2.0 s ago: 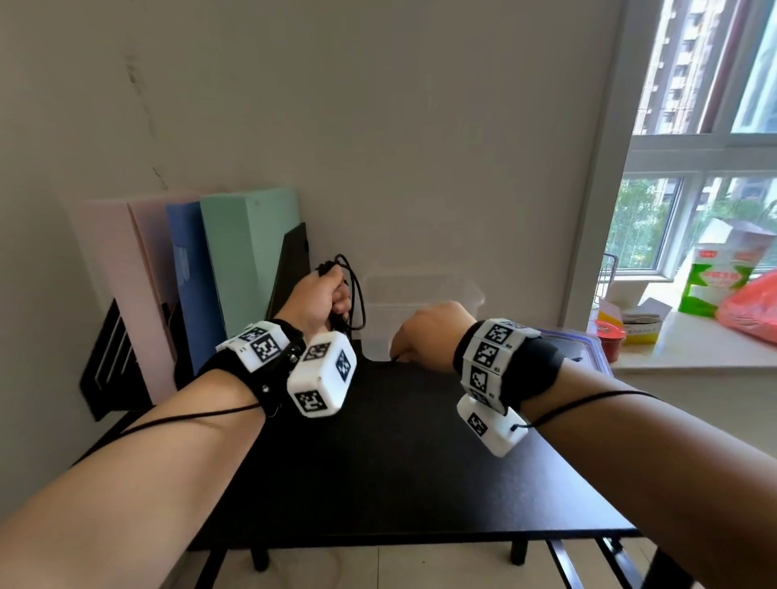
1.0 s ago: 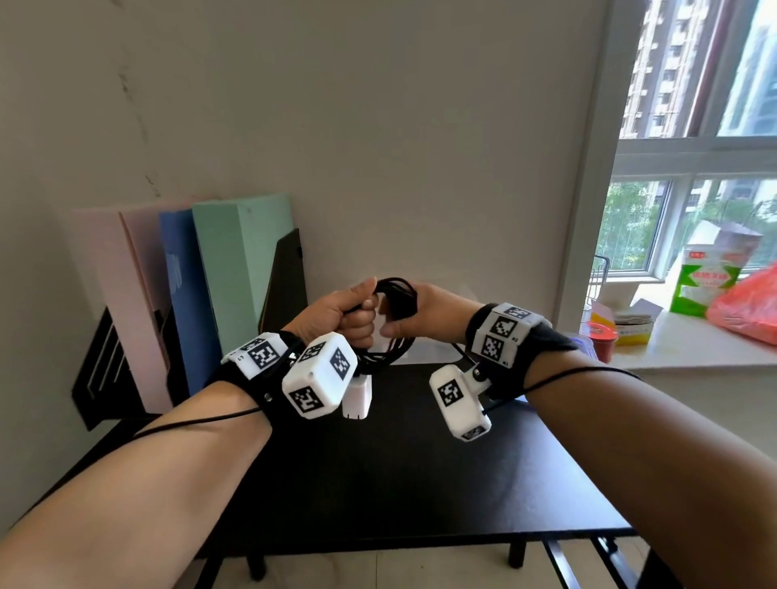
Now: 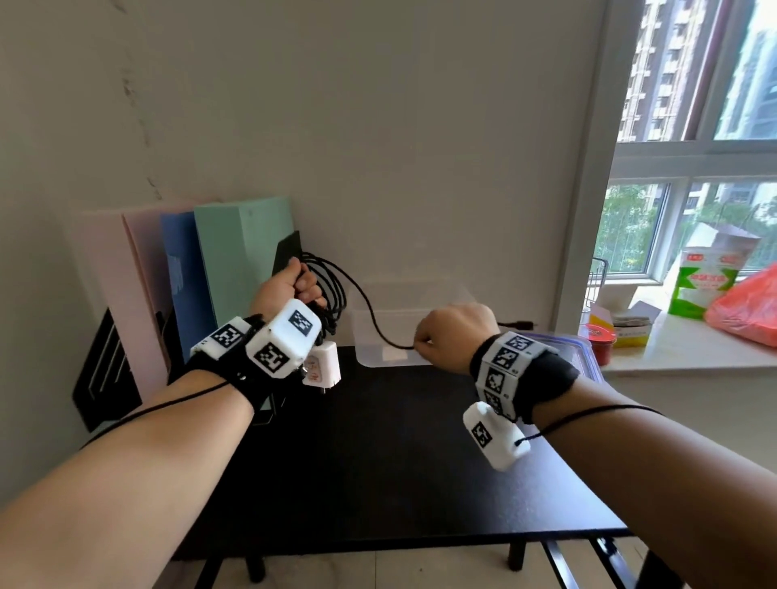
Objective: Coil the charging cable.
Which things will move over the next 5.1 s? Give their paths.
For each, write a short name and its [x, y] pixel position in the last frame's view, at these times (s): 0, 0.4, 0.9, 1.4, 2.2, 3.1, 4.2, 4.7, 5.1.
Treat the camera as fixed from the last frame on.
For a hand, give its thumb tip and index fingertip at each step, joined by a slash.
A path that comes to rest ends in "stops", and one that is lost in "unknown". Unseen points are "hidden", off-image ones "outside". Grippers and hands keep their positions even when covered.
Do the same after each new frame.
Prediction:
black cable with white charger: [325, 301] [367, 323] [397, 335] [400, 336] [370, 324] [335, 321] [376, 334] [369, 300] [356, 289]
left hand: [296, 258]/[302, 272] [368, 297]/[377, 299] [388, 287]/[381, 317] [405, 285]/[401, 304] [395, 342]/[412, 327] [370, 334]/[356, 352] [393, 359]/[385, 361] [393, 325]/[388, 326] [369, 303]/[363, 288]
right hand: [419, 333]/[416, 337] [356, 318]/[359, 312] [371, 321]/[365, 272] [406, 290]/[399, 297] [378, 284]/[349, 277] [389, 335]/[392, 331] [367, 297]/[361, 300] [390, 292]/[393, 301] [385, 305]/[387, 312]

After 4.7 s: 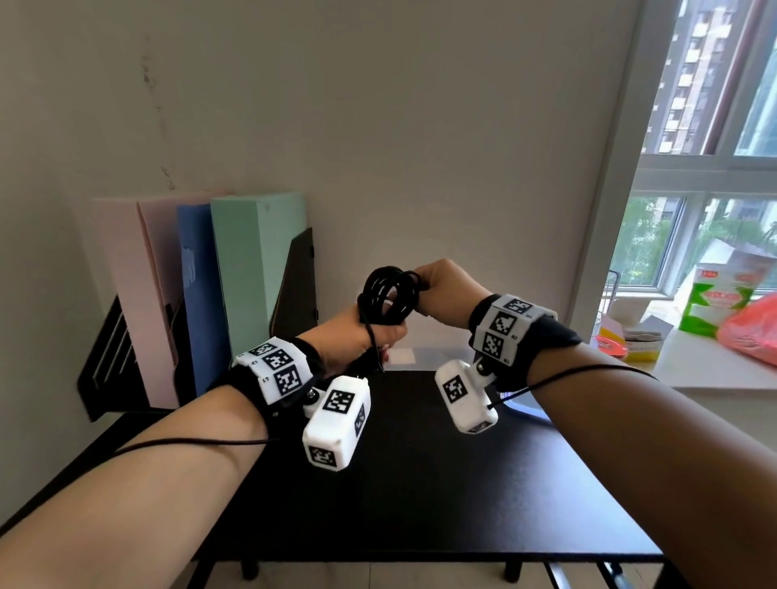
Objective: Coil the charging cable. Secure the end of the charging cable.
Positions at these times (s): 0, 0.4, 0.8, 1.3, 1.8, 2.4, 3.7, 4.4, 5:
black cable with white charger: [386, 304] [372, 292] [353, 300] [368, 307] [378, 319] [402, 339] [403, 328] [413, 321] [415, 327]
left hand: [410, 331]/[404, 332] [384, 306]/[378, 291] [375, 318]/[375, 314] [371, 329]/[382, 328] [368, 332]/[376, 319] [401, 368]/[405, 354] [424, 340]/[419, 348] [419, 330]/[424, 326] [409, 322]/[428, 330]
right hand: [407, 296]/[410, 306] [401, 309]/[402, 317] [379, 292]/[362, 288] [379, 301]/[377, 313] [386, 299]/[388, 299] [384, 300]/[383, 311] [416, 265]/[416, 274] [442, 263]/[437, 273] [436, 260]/[434, 270]

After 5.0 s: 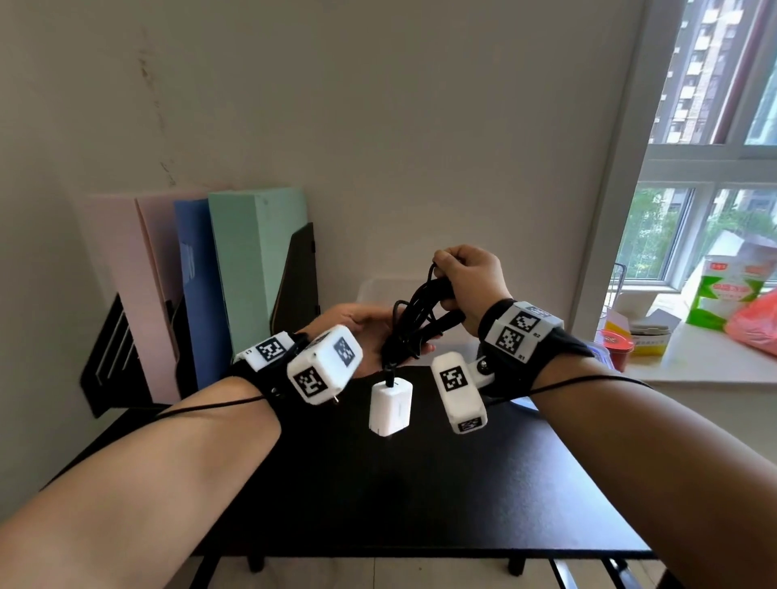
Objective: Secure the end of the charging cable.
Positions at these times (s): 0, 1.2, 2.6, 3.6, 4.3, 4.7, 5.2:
black cable with white charger: [415, 322] [399, 289] [398, 300] [384, 306] [381, 309] [393, 314] [400, 325]
left hand: [409, 316]/[429, 325] [416, 301]/[410, 308] [419, 313]/[417, 313] [402, 323]/[402, 306] [400, 321]/[395, 314] [401, 322]/[391, 303] [409, 324]/[414, 347]
right hand: [437, 253]/[435, 264] [433, 270]/[437, 279] [401, 297]/[406, 283] [410, 335]/[409, 313] [396, 307]/[395, 314] [422, 293]/[424, 303] [434, 291]/[430, 304]

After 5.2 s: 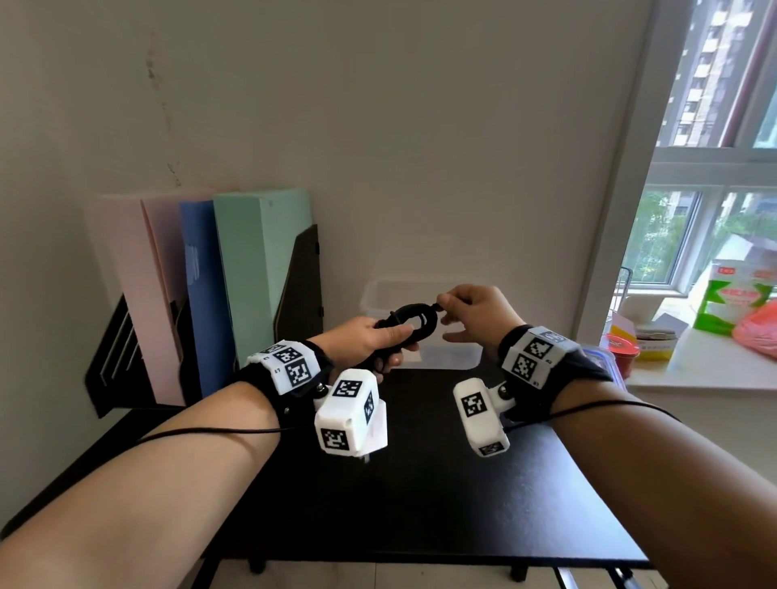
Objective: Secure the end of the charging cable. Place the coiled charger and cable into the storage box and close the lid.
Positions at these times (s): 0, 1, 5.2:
black cable with white charger: [404, 328] [427, 208] [438, 343]
clear lid with blue rim: [602, 366] [602, 366] [422, 255]
left hand: [413, 327]/[417, 349] [404, 298]/[404, 289] [366, 262]/[371, 275]
right hand: [438, 294]/[434, 307] [485, 203]/[469, 210] [478, 267]/[491, 270]

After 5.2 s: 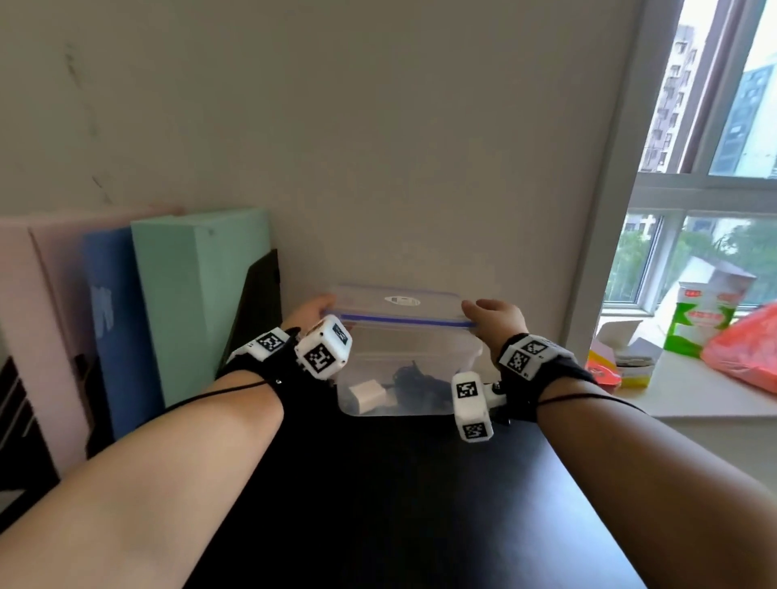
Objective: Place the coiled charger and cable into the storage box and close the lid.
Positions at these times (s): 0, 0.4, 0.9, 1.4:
clear lid with blue rim: [402, 305] [403, 316] [405, 331] [406, 332]
left hand: [334, 296]/[340, 311] [339, 314]/[336, 335] [343, 330]/[345, 347] [341, 338]/[343, 341]
right hand: [460, 302]/[473, 304] [462, 318]/[476, 309] [475, 334]/[478, 327] [478, 336]/[476, 331]

